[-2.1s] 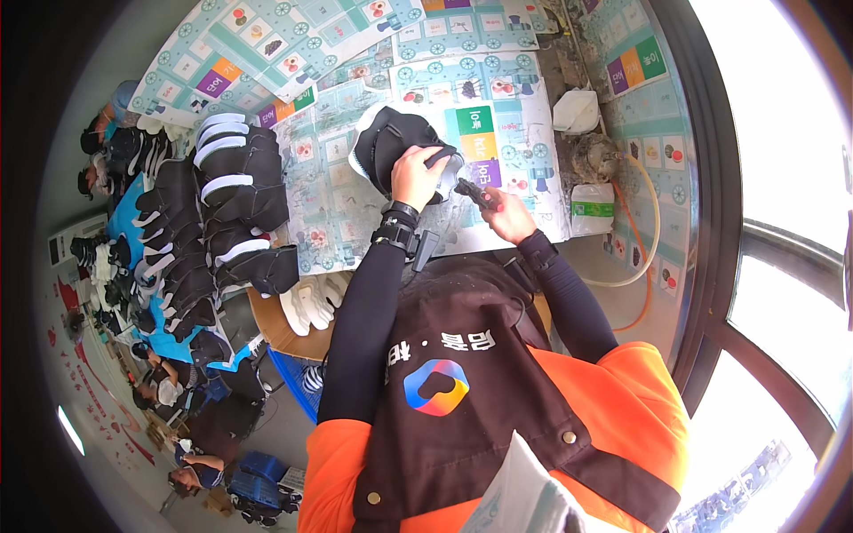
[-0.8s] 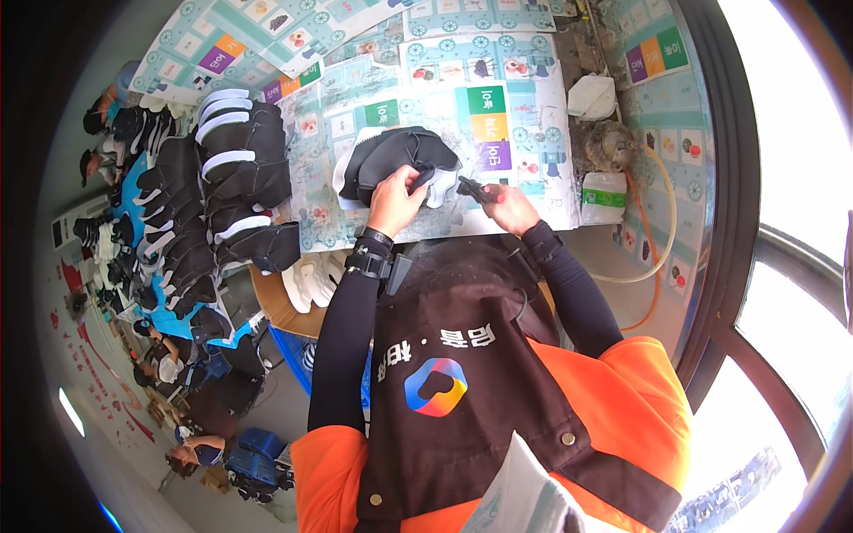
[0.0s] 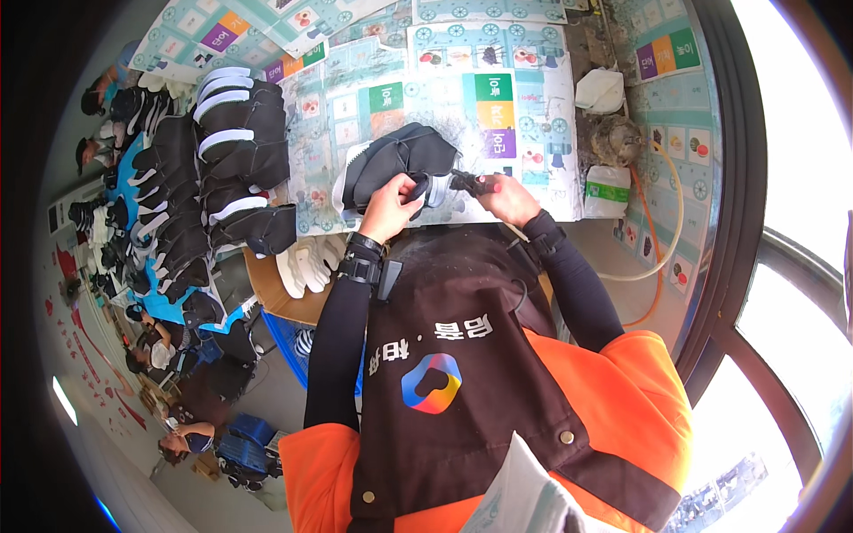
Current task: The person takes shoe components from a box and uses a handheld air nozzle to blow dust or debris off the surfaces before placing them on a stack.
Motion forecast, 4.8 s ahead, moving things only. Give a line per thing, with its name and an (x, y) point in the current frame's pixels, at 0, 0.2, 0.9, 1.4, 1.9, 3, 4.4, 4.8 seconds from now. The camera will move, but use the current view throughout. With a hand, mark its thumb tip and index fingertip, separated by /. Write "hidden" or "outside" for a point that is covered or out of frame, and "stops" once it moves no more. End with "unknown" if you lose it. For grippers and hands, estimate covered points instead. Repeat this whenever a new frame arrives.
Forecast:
black shoe upper with grey lining and white tongue label: (396, 164) (395, 163) (400, 161) (386, 162) (384, 170) (374, 144) (352, 123) (376, 125)
air spray gun with orange hose: (472, 184) (469, 191) (474, 192) (540, 159) (546, 169) (546, 169) (544, 148) (562, 160)
left hand: (420, 201)/(414, 191) (419, 201)/(413, 191) (422, 199)/(415, 191) (353, 183)/(348, 179) (331, 203)/(331, 191) (308, 166)/(314, 148) (308, 123)/(317, 124) (331, 116)/(336, 120)
right hand: (482, 198)/(482, 199) (477, 201)/(477, 199) (480, 206)/(480, 209) (534, 175)/(547, 158) (443, 167)/(449, 152) (435, 159)/(435, 128) (526, 157)/(525, 151) (534, 161)/(534, 157)

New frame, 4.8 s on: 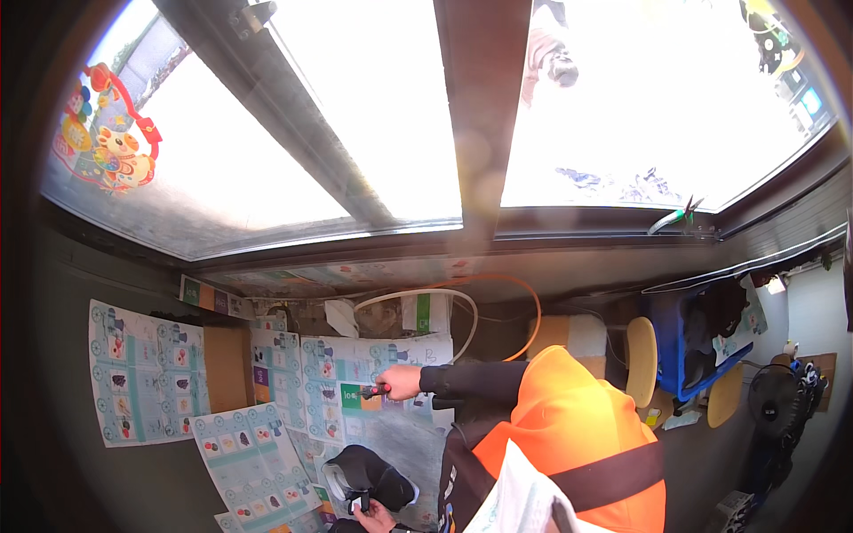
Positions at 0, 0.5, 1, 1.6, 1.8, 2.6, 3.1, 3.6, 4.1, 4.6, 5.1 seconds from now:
black shoe upper with grey lining and white tongue label: (369, 480) (363, 465) (367, 464) (367, 473) (365, 473) (361, 471) (357, 469) (358, 466) (370, 467) (368, 468) (346, 471)
air spray gun with orange hose: (376, 390) (377, 398) (364, 441) (373, 441) (379, 443) (368, 436) (361, 441) (356, 444) (365, 436) (389, 427) (393, 388)
left hand: (356, 504)/(360, 502) (349, 494)/(351, 489) (360, 488)/(360, 486) (366, 496)/(364, 494) (366, 499)/(363, 496) (358, 505)/(352, 498) (349, 498)/(342, 493) (348, 491)/(343, 488) (358, 494)/(354, 490) (358, 499)/(350, 492) (336, 500)/(335, 496)
right hand: (391, 392)/(388, 391) (399, 399)/(391, 395) (392, 429)/(387, 427) (399, 426)/(394, 424) (399, 422)/(393, 419) (389, 413)/(381, 415) (387, 415)/(378, 419) (383, 420)/(376, 422) (389, 413)/(382, 414) (411, 410)/(407, 414) (413, 392)/(403, 383)

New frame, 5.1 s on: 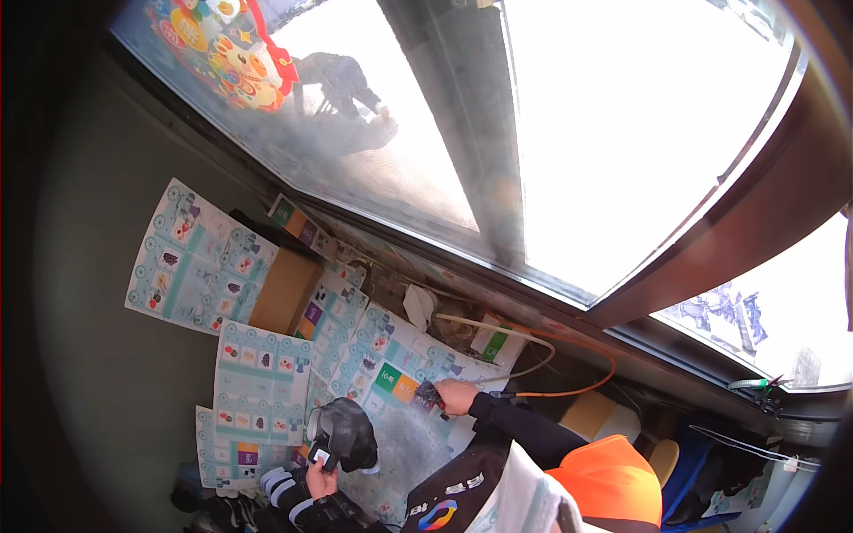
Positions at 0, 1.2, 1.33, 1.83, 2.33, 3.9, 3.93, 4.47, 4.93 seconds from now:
black shoe upper with grey lining and white tongue label: (343, 436) hidden hidden (356, 449) hidden outside outside outside outside
right hand: (445, 404)/(441, 391) (425, 373)/(426, 363) (427, 375)/(428, 368) (426, 373)/(430, 370) (425, 380)/(424, 373) outside outside outside outside

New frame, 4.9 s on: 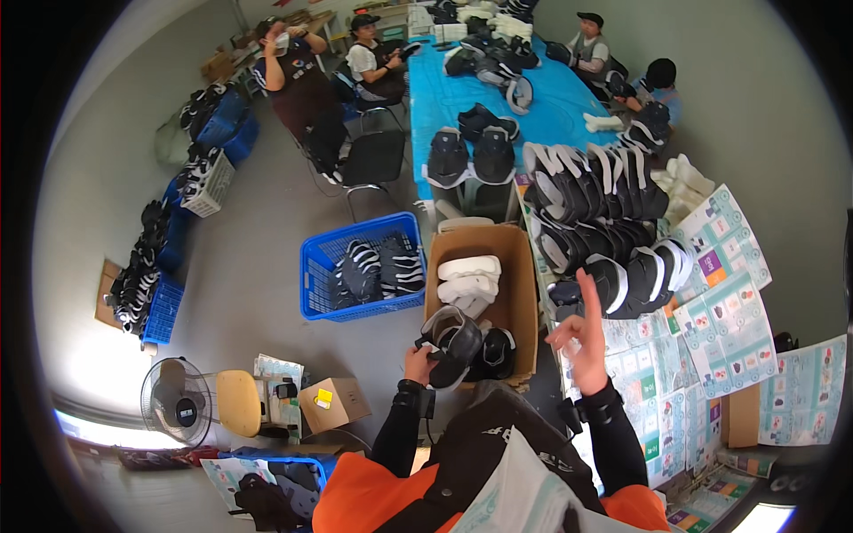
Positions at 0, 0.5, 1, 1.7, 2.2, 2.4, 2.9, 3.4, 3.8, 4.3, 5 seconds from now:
black shoe upper with grey lining and white tongue label: (450, 346) (449, 355) (456, 347) (471, 343) (449, 355) (477, 350) hidden hidden hidden hidden hidden
black shoe upper with pale grey collar: (594, 286) (594, 286) (594, 286) (594, 286) (594, 286) (594, 286) (594, 286) (594, 286) (594, 286) (587, 295) (593, 332)
left hand: (429, 347)/(426, 347) (427, 352)/(424, 351) (428, 348)/(428, 347) (443, 342)/(444, 343) (441, 362)/(438, 358) (466, 344)/(462, 336) outside (439, 378)/(436, 374) (412, 424)/(412, 421) (417, 403)/(420, 403) (476, 354)/(478, 348)
right hand: (559, 339)/(572, 293) (534, 385)/(525, 364) (588, 386)/(590, 375) (703, 437)/(755, 441) (596, 411)/(607, 394) (605, 424)/(615, 411) (612, 428)/(623, 418) (613, 411)/(622, 400) (607, 326)/(616, 319) (607, 285)/(612, 286) (618, 319)/(619, 313)

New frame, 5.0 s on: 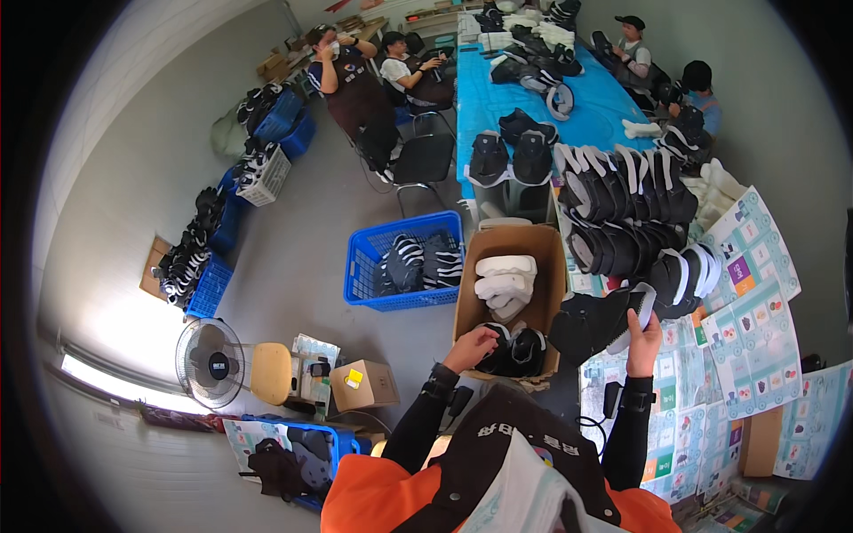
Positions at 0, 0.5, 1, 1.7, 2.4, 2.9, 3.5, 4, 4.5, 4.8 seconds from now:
black shoe upper with pale grey collar: (600, 322) (640, 359) (674, 486) (656, 404) (538, 349) (441, 410) (459, 402) (493, 387) (526, 354) (509, 318)
left hand: (489, 340)/(492, 336) (544, 320)/(550, 310) (650, 431)/(672, 424) (643, 397)/(671, 383) (526, 345)/(529, 324) (410, 378)/(403, 378) (432, 374)/(428, 376) (468, 385)/(459, 374) (524, 332)/(524, 319) (519, 302)/(521, 287)
right hand: (625, 311)/(627, 305) (665, 356)/(670, 357) (686, 490)/(683, 494) (676, 412)/(680, 414) (572, 331)/(570, 340) (400, 438)/(421, 434) (435, 428)/(450, 421) (527, 325)/(520, 357) (564, 335)/(551, 346) (535, 310)/(522, 316)

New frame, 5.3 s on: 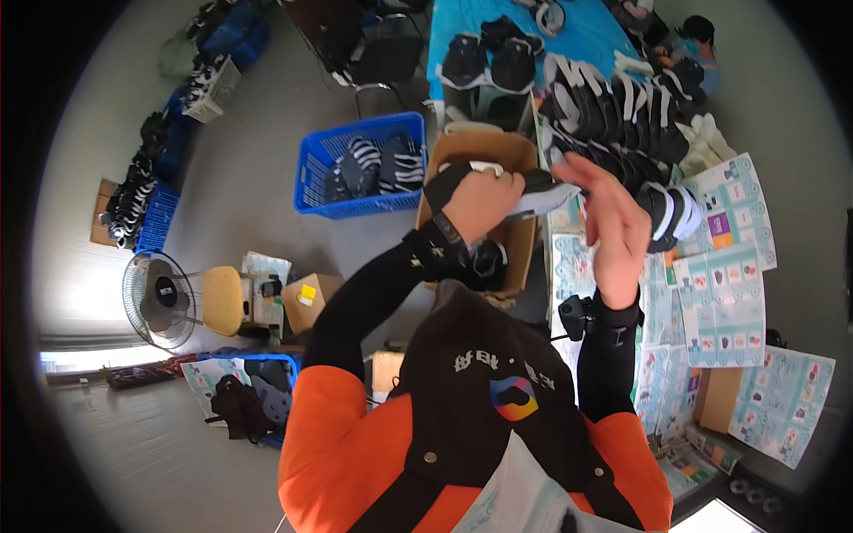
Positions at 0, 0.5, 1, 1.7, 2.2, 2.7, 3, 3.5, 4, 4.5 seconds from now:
black shoe upper with pale grey collar: (507, 195) (509, 197) (506, 202) (540, 205) (529, 236) (525, 249) (538, 257) (535, 254) (527, 254) (511, 245)
left hand: (507, 195)/(511, 185) (527, 206)/(533, 186) (520, 206)/(524, 191) (503, 203)/(492, 166) (506, 212)/(510, 188) (495, 216)/(497, 215) (511, 208)/(519, 215) (513, 215)/(515, 222) (504, 222)/(504, 225) (494, 212)/(494, 216)
right hand: (588, 187)/(568, 171) (479, 247)/(493, 266) (564, 221)/(578, 193) (585, 239)/(589, 232) (570, 224)/(574, 206) (573, 231)/(572, 226) (582, 232)/(579, 241) (559, 247)/(561, 215) (667, 270)/(608, 179) (551, 298)/(529, 277)

